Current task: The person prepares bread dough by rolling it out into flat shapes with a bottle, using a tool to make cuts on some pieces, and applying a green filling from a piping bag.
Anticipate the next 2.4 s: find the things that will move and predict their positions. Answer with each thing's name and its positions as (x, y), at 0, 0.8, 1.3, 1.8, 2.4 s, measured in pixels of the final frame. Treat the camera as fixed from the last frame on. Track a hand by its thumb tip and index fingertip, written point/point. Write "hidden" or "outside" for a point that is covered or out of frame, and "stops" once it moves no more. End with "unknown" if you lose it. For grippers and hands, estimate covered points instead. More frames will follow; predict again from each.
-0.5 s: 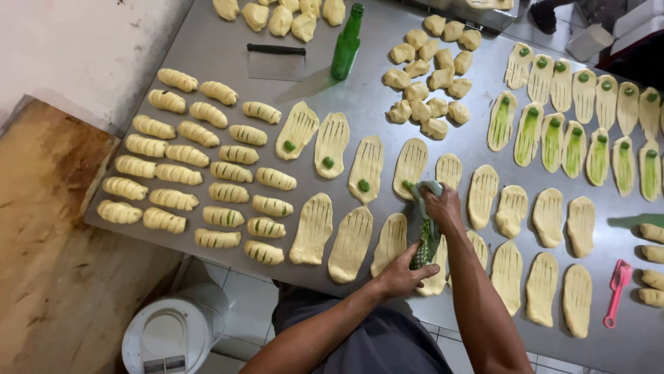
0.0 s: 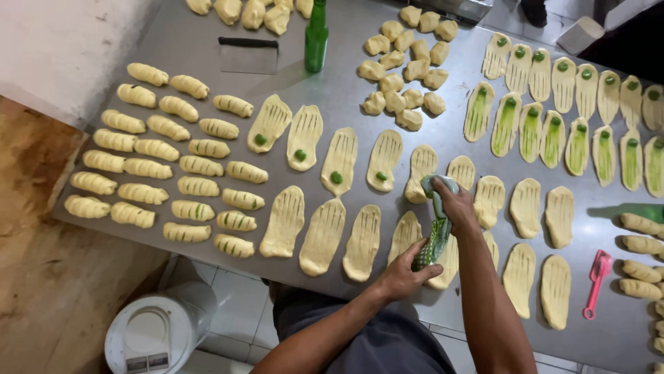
green patterned piping bag: (437, 229) (446, 231) (462, 211) (485, 219) (500, 240)
left hand: (446, 266)/(431, 236) (459, 268)/(439, 241) (467, 238)/(456, 239) (484, 236)/(481, 247) (511, 254)/(514, 267)
right hand: (431, 180)/(436, 188) (436, 191)/(442, 189) (472, 201)/(472, 195) (472, 242)/(477, 196) (485, 233)/(491, 209)

